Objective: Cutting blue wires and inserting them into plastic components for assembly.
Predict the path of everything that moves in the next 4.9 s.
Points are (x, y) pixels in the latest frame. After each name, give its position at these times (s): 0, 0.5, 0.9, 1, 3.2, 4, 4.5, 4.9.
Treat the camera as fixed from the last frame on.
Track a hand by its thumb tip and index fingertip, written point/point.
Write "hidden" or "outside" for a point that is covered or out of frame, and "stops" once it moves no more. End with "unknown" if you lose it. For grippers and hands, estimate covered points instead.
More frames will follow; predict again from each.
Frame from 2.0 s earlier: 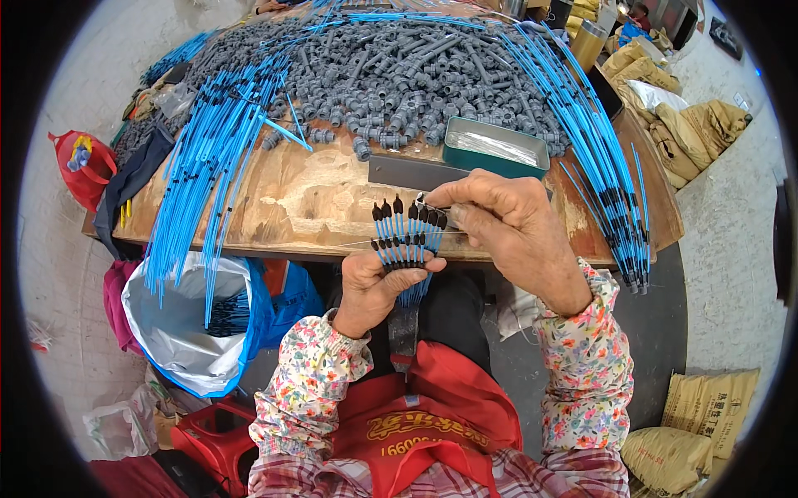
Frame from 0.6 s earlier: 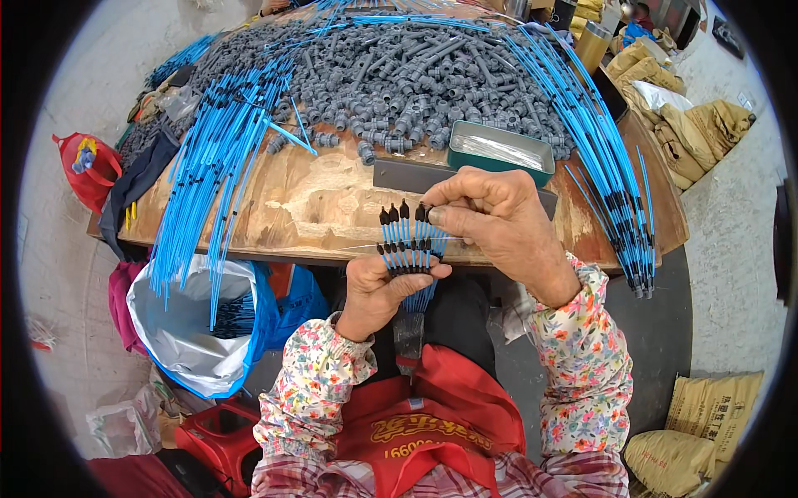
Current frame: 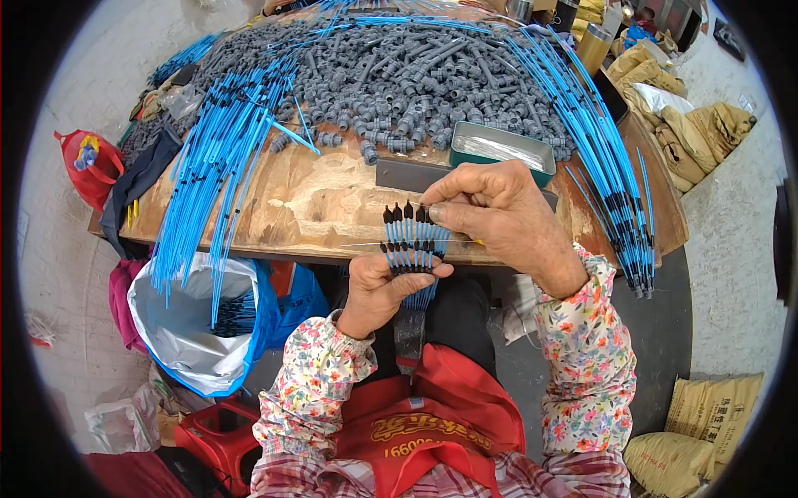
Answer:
bundle of blue ribs with black tips: (414, 250) (414, 249) (413, 250) (414, 250) (413, 251) (418, 248) (423, 258) (442, 244)
thin metal wire: (439, 205) (431, 203) (431, 204) (432, 203) (411, 204) (433, 200) (438, 198) (448, 159)
left hand: (429, 277)/(437, 265) (428, 278)/(437, 265) (426, 279)/(436, 266) (426, 279)/(435, 265) (429, 276)/(440, 262) (431, 274)/(439, 259) (430, 269)/(441, 256) (418, 294)/(416, 268)
right hand: (440, 214)/(432, 205) (439, 204)/(418, 191) (437, 208)/(419, 194) (438, 207)/(419, 193) (419, 198)/(423, 191) (508, 178)/(480, 168) (398, 242)/(400, 203) (423, 194)/(423, 188)

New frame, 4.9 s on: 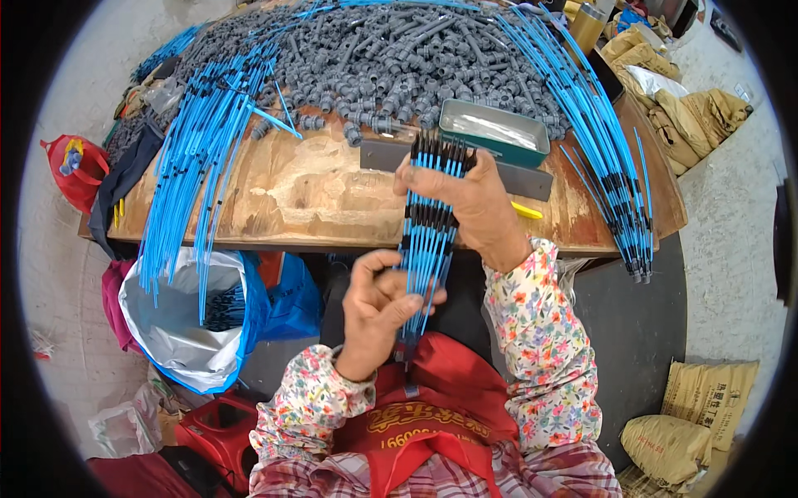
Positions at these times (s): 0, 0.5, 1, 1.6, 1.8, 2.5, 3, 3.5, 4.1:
bundle of blue ribs with black tips: (431, 227) (434, 221) (405, 261) (453, 239) (454, 238) (412, 364) (398, 431) (398, 430) (396, 423)
thin metal wire: (436, 136) (439, 107) hidden hidden hidden hidden (408, 476) (401, 474) (392, 470)
left hand: (407, 280)/(405, 252) (433, 277)/(438, 286) (382, 213)/(406, 216) (399, 296)/(454, 301) (410, 302)/(461, 291) (402, 303)/(446, 303) (407, 404)/(431, 378) (407, 400)/(429, 375) (407, 379)/(420, 367)
right hand: (409, 174)/(409, 168) (415, 171)/(414, 162) (380, 225)/(370, 205) (475, 88)/(455, 92) (498, 69)/(475, 77) (404, 404)/(382, 394) (412, 450)/(386, 438) (417, 332)/(403, 325) (389, 344)/(384, 350)

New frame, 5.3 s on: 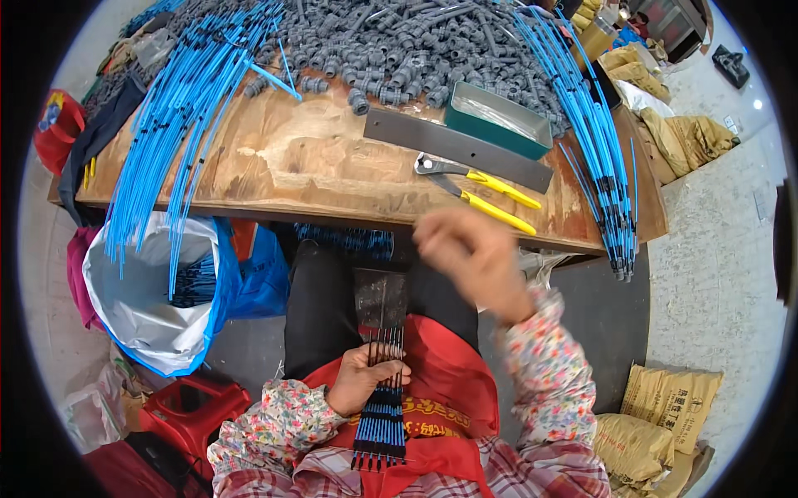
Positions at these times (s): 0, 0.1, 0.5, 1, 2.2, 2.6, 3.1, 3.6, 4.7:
thin metal wire: hidden hidden (489, 110) (507, 102) (408, 325) (405, 326) (399, 329) (399, 330) (390, 330)
right hand: (426, 244)/(425, 223) (491, 120)/(486, 117) (500, 112)/(502, 111) (516, 99)/(511, 97) (428, 333)/(413, 323) (425, 332)/(407, 320) (418, 336)/(400, 326) (421, 336)/(402, 327) (409, 332)/(394, 326)

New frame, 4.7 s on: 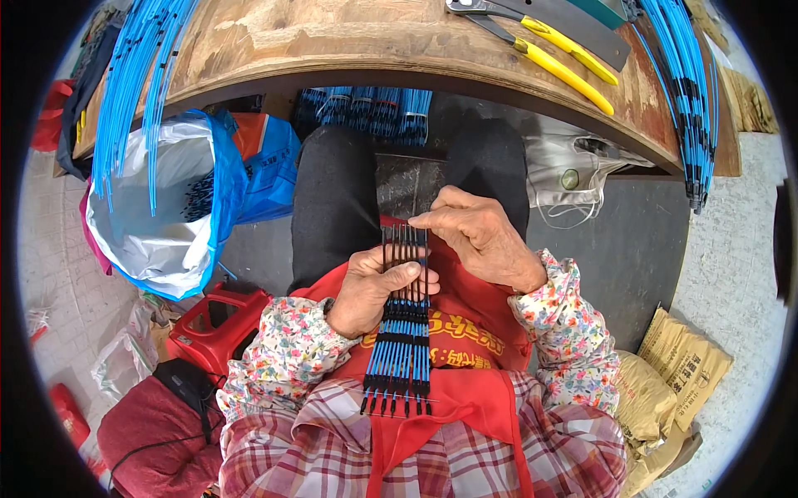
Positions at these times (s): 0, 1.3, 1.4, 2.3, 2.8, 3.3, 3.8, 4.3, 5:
bundle of blue ribs with black tips: (401, 331) (403, 333) (402, 333) (404, 326) (415, 331) (433, 236) (438, 190) (436, 169) (435, 167)
thin metal wire: (400, 398) (402, 400) (402, 400) (405, 395) (421, 391) (445, 195) (420, 115) (418, 83) (425, 81)
thin metal wire: (414, 225) (392, 232) (392, 233) hidden hidden hidden hidden hidden hidden
left hand: (412, 264)/(423, 255) (387, 249)/(427, 257) (389, 250)/(428, 257) (391, 295)/(398, 259) (421, 396)/(455, 369) (463, 261)/(477, 252) (479, 190)/(487, 158) (467, 148)/(469, 142) (474, 144)/(476, 147)
right hand: (439, 228)/(419, 220) (421, 229)/(395, 227) (421, 229)/(395, 227) (396, 235)/(403, 231) (398, 261)/(410, 263) (485, 212)/(472, 182) (471, 165)/(493, 156) (484, 127)/(495, 118) (506, 116)/(513, 109)

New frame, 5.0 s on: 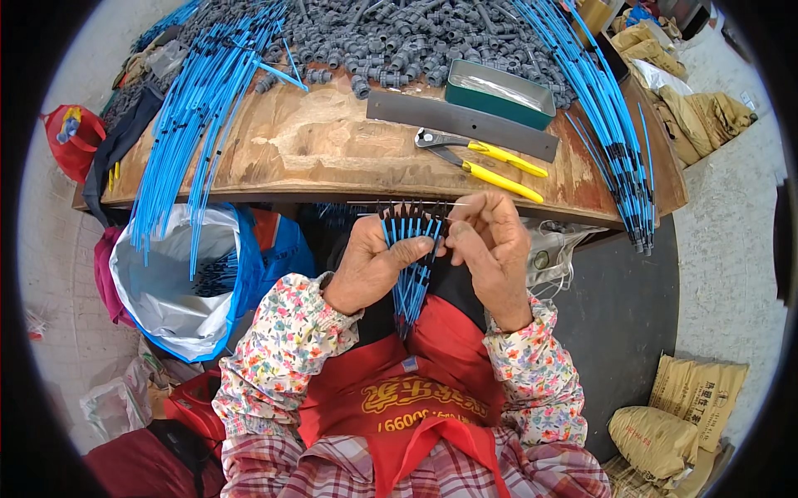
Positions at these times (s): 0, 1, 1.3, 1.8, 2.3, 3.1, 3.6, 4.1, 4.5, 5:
bundle of blue ribs with black tips: (410, 259) (421, 253) (426, 254) (420, 252) (417, 246) (420, 248) (421, 250) (416, 252) (419, 253) (424, 251)
thin metal wire: (401, 203) (423, 207) (419, 213) (415, 210) (403, 193) (409, 196) (413, 197) (408, 203) (420, 203) (424, 197)
gray plastic cylindrical hub: (360, 88) (360, 88) (354, 83) (373, 69) (468, 184) (460, 198) (459, 202) (452, 197) (462, 199) (463, 197)
right hand: (454, 220)/(459, 215) (404, 83)/(400, 75) (353, 88)/(360, 82) (375, 79)/(384, 75) (473, 168)/(465, 165) (459, 179)/(454, 181) (460, 183)/(457, 186) (448, 215)/(452, 186) (452, 224)/(463, 190) (458, 221)/(465, 188)

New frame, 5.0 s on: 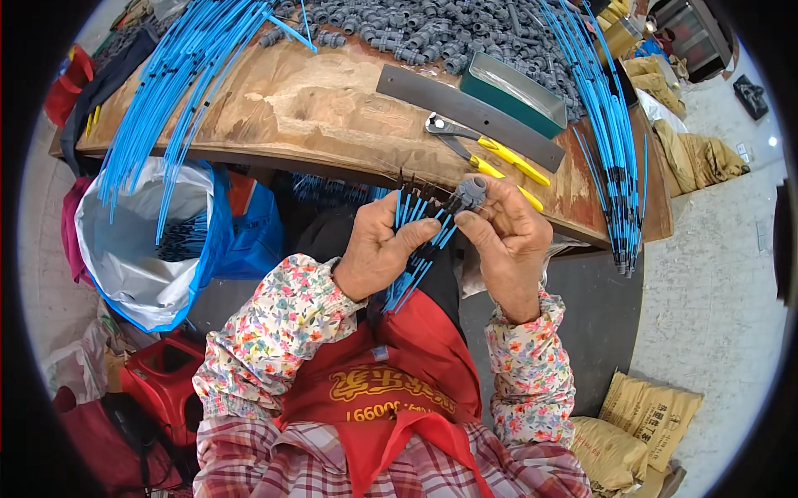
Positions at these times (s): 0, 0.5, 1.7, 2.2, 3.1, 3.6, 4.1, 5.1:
bundle of blue ribs with black tips: (418, 243) (422, 241) (427, 239) (433, 244) (435, 246) (436, 254) (444, 259) (455, 247)
thin metal wire: (426, 186) (430, 182) (433, 188) (442, 190) (448, 191) (446, 183) (454, 187) (471, 180)
gray plastic cylindrical hub: (470, 193) (469, 195) (472, 204) (481, 207) (480, 202) (486, 222) (492, 233) (504, 220)
left hand: (438, 227)/(439, 209) (439, 224)/(440, 210) (446, 227)/(445, 200) (448, 235)/(445, 211) (447, 224)/(454, 218) (451, 241)/(466, 234) (464, 248)/(456, 254) (470, 236)/(462, 222)
right hand: (458, 216)/(470, 183) (463, 217)/(471, 177) (457, 224)/(473, 188) (469, 222)/(484, 189) (478, 223)/(473, 182) (471, 248)/(475, 203) (481, 262)/(482, 212) (515, 256)/(491, 200)

